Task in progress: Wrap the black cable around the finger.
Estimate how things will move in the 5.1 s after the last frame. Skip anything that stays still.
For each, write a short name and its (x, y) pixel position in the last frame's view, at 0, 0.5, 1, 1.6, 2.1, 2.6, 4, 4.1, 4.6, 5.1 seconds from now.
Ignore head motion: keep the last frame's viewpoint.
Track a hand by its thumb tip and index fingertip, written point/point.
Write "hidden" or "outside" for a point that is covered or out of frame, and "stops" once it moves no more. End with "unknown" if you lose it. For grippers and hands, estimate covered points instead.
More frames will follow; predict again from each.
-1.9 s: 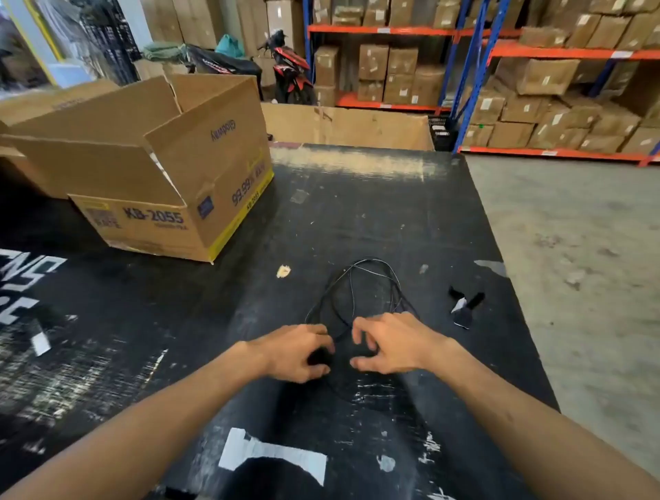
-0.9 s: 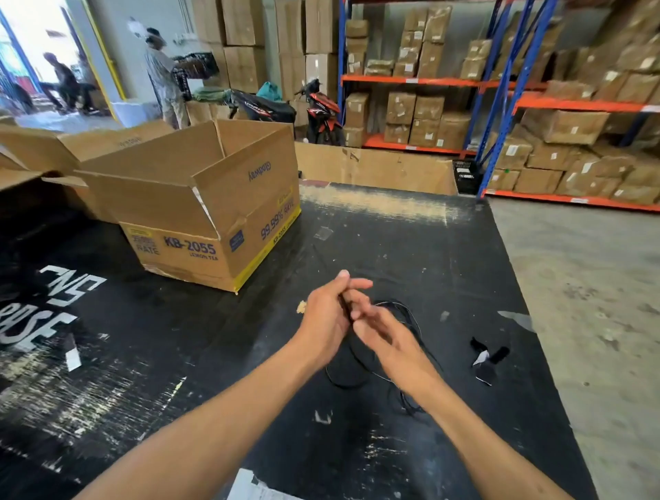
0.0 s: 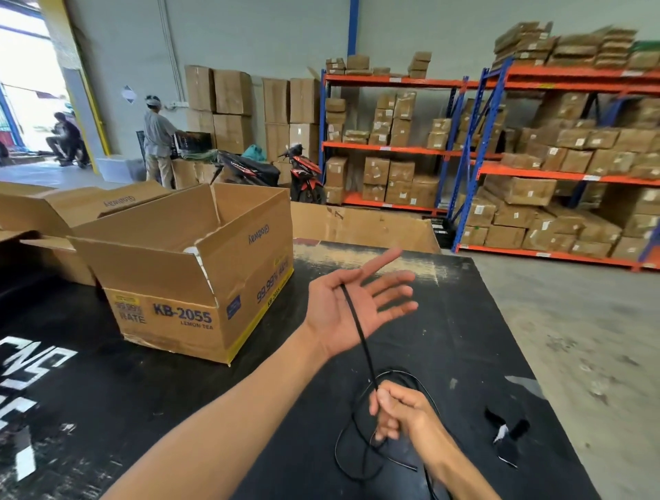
black cable: (379, 407) (388, 401) (387, 386) (381, 365) (371, 375) (365, 345) (383, 320) (388, 340) (371, 368) (366, 311)
left hand: (366, 274)/(402, 262) (373, 280)/(412, 291) (317, 269)/(343, 273) (356, 246)/(397, 247) (370, 322)/(394, 332) (340, 250)/(373, 249) (364, 256)/(401, 261) (376, 270)/(420, 282) (368, 321)/(394, 334) (340, 258)/(371, 261)
right hand: (372, 391)/(372, 416) (395, 326)/(419, 352) (396, 292)/(409, 320) (375, 366)/(380, 399) (392, 288)/(411, 302) (368, 373)/(357, 391) (385, 358)/(370, 374) (389, 353)/(387, 373) (406, 298)/(415, 302) (374, 358)/(357, 358)

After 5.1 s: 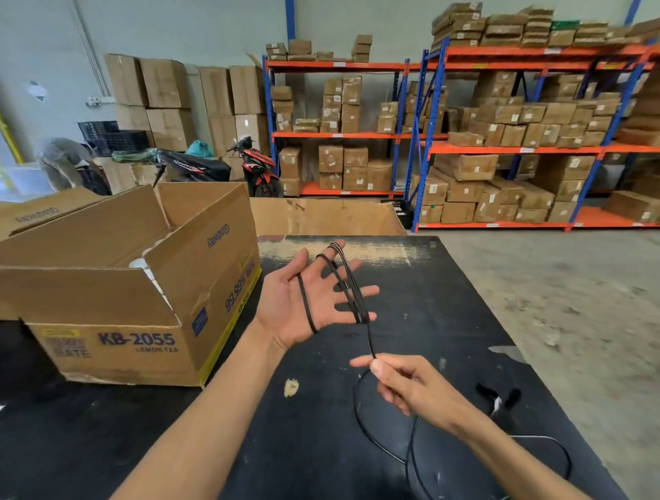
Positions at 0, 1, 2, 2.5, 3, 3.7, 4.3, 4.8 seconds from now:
black cable: (355, 307) (362, 298) (364, 366) (360, 303) (369, 387) (346, 305) (365, 360) (343, 302)
left hand: (320, 253)/(353, 252) (337, 255)/(357, 266) (365, 318)/(388, 338) (335, 260)/(370, 266) (374, 334)/(404, 358) (322, 272)/(355, 273) (365, 321)/(392, 336) (322, 269)/(356, 272)
right hand: (372, 359)/(353, 362) (383, 332)/(383, 335) (389, 283)/(402, 309) (373, 362)/(358, 368) (389, 333)/(405, 323) (366, 362)/(353, 357) (389, 292)/(398, 292) (361, 372)/(345, 371)

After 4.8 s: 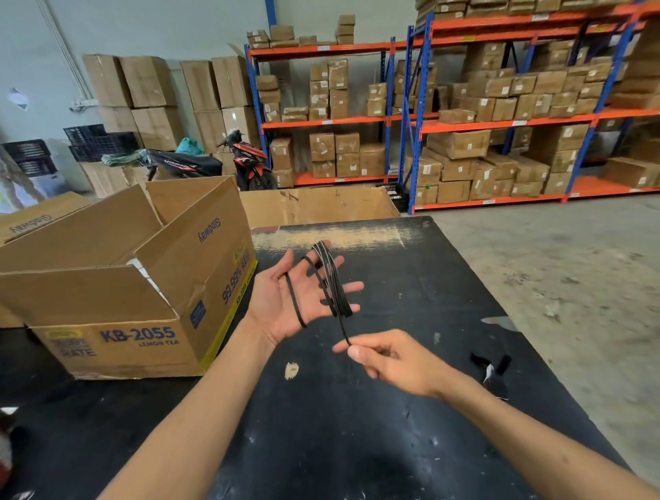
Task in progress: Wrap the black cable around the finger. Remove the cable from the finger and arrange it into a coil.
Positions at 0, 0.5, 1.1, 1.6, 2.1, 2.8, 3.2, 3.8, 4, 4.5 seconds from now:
black cable: (331, 283) (342, 333) (329, 316) (345, 301) (348, 317) (355, 321) (357, 323) (365, 329) stops
left hand: (308, 254)/(342, 254) (340, 288)/(380, 293) (315, 279)/(355, 297) (312, 260)/(347, 296) (312, 273)/(348, 321) (334, 288)/(350, 313) (336, 305)/(351, 310) (337, 288)/(356, 307) (349, 286)/(358, 306) (344, 303)/(353, 296)
right hand: (351, 348)/(336, 349) (378, 305)/(381, 304) (393, 264)/(387, 265) (375, 307)/(357, 317) (369, 282)/(345, 313) (368, 287)/(356, 271) (374, 297)/(357, 284) (384, 307)/(370, 293) (388, 309)/(372, 295) (376, 298)/(362, 295)

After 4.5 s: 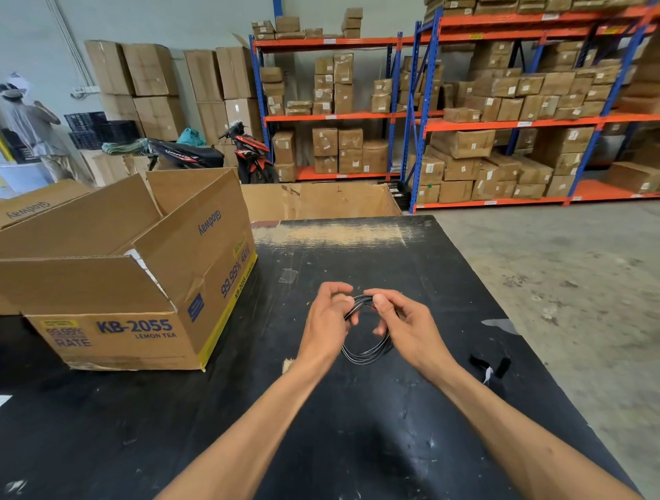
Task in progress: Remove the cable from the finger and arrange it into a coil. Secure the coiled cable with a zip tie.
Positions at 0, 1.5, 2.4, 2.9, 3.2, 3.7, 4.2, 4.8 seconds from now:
black cable: (366, 330) (397, 351) (416, 345) (420, 347) (411, 338) (408, 317) (426, 314) (426, 324)
black cable tie strap: (498, 376) (498, 376) (498, 376) (518, 407) (475, 374) (450, 320) (439, 304) (438, 298)
left hand: (346, 301)/(355, 295) (385, 325)/(384, 333) (405, 326)/(401, 333) (406, 329)/(406, 337) (397, 321)/(403, 328) (396, 300)/(396, 299) (415, 294)/(407, 290) (417, 307)/(416, 300)
right hand: (378, 297)/(364, 294) (412, 337)/(405, 328) (517, 364)/(500, 356) (516, 385)/(506, 398) (466, 364)/(467, 369) (440, 317)/(440, 316) (435, 307)/(435, 310) (437, 305)/(438, 301)

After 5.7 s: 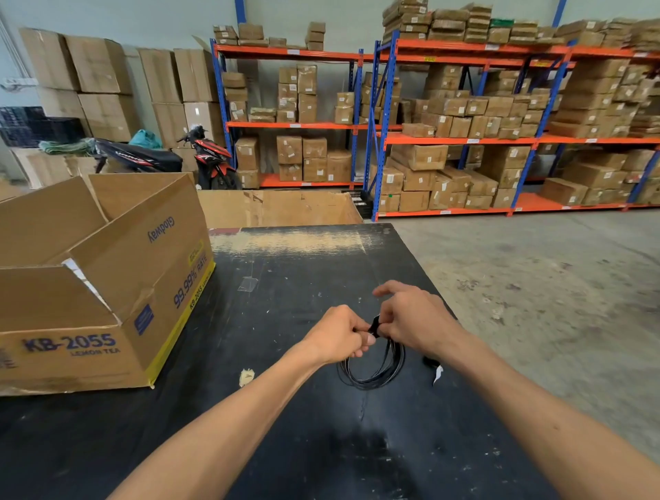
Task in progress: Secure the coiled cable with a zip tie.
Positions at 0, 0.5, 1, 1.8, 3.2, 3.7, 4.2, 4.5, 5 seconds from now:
black cable: (371, 359) (370, 340) (349, 316) (389, 338) (359, 320) (372, 320) (366, 325) (367, 331) (358, 328)
black cable tie strap: (375, 327) (377, 312) (353, 285) (393, 361) (363, 300) (369, 317) (375, 336) (380, 349) (370, 352)
black cable tie strap with white end: (434, 368) (434, 368) (434, 368) (434, 368) (367, 329) (373, 318) (361, 296) (362, 300) (350, 298)
left hand: (368, 336)/(368, 349) (362, 329)/(367, 317) (338, 314)/(343, 308) (375, 314)/(375, 308) (346, 308)/(345, 304) (360, 307)/(361, 298) (358, 315)/(358, 304) (353, 318)/(362, 305) (340, 317)/(347, 310)
right hand: (380, 324)/(381, 326) (387, 313)/(378, 298) (364, 339)/(370, 318) (390, 319)/(396, 332) (381, 321)/(379, 321) (382, 324)/(375, 313) (379, 318)/(377, 308) (371, 316)/(368, 306) (379, 338)/(367, 323)

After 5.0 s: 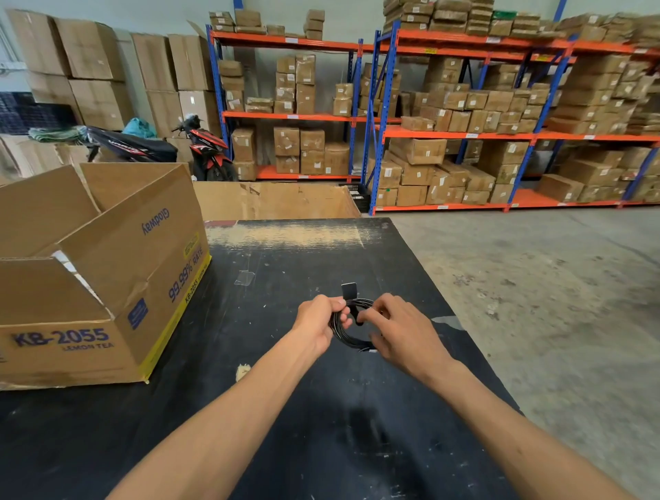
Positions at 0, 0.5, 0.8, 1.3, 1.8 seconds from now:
black cable: (357, 325) (370, 332) (371, 327) (375, 325) (385, 346)
black cable tie strap with white end: (351, 295) (365, 299) (366, 297) (391, 296) (406, 348)
left hand: (339, 313)/(347, 306) (354, 315)/(362, 306) (354, 309)/(362, 298) (361, 321)/(365, 313) (373, 347)/(363, 341)
right hand: (379, 334)/(366, 320) (374, 300)/(376, 299) (373, 297)/(373, 295) (387, 298)/(389, 291) (400, 345)/(406, 340)

